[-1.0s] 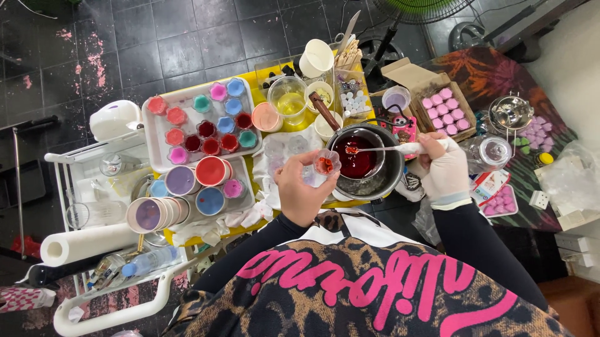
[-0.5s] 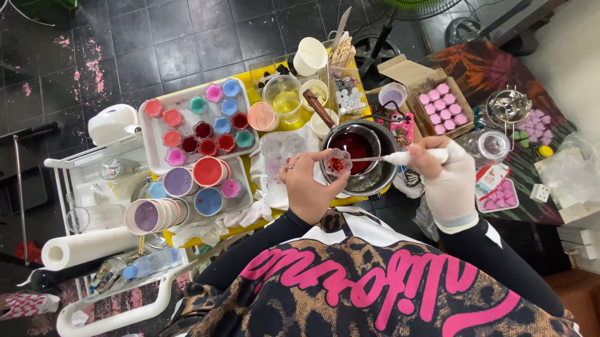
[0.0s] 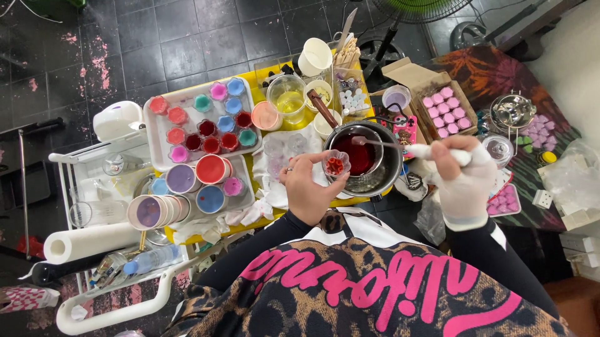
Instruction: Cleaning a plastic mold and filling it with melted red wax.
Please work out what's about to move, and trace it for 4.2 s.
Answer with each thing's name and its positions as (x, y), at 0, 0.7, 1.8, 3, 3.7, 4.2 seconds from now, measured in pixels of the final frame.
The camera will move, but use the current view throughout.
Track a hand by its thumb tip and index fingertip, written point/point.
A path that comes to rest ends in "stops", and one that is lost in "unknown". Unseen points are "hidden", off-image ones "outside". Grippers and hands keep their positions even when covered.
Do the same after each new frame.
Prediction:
small clear flower-shaped plastic mold: (336, 165) (320, 165) (338, 161) (306, 165) (293, 185) (288, 187)
metal spoon with white handle: (412, 149) (383, 149) (396, 159) (385, 143) (377, 146) (377, 146)
left hand: (345, 177)/(328, 156) (331, 175)/(310, 157) (346, 174)/(330, 153) (316, 177)/(295, 157) (300, 194)/(288, 175) (295, 196)/(286, 180)
right hand: (435, 148)/(437, 149) (405, 138)/(406, 139) (421, 157)/(422, 156) (401, 148)/(405, 139) (397, 149)/(402, 129) (398, 146)/(400, 126)

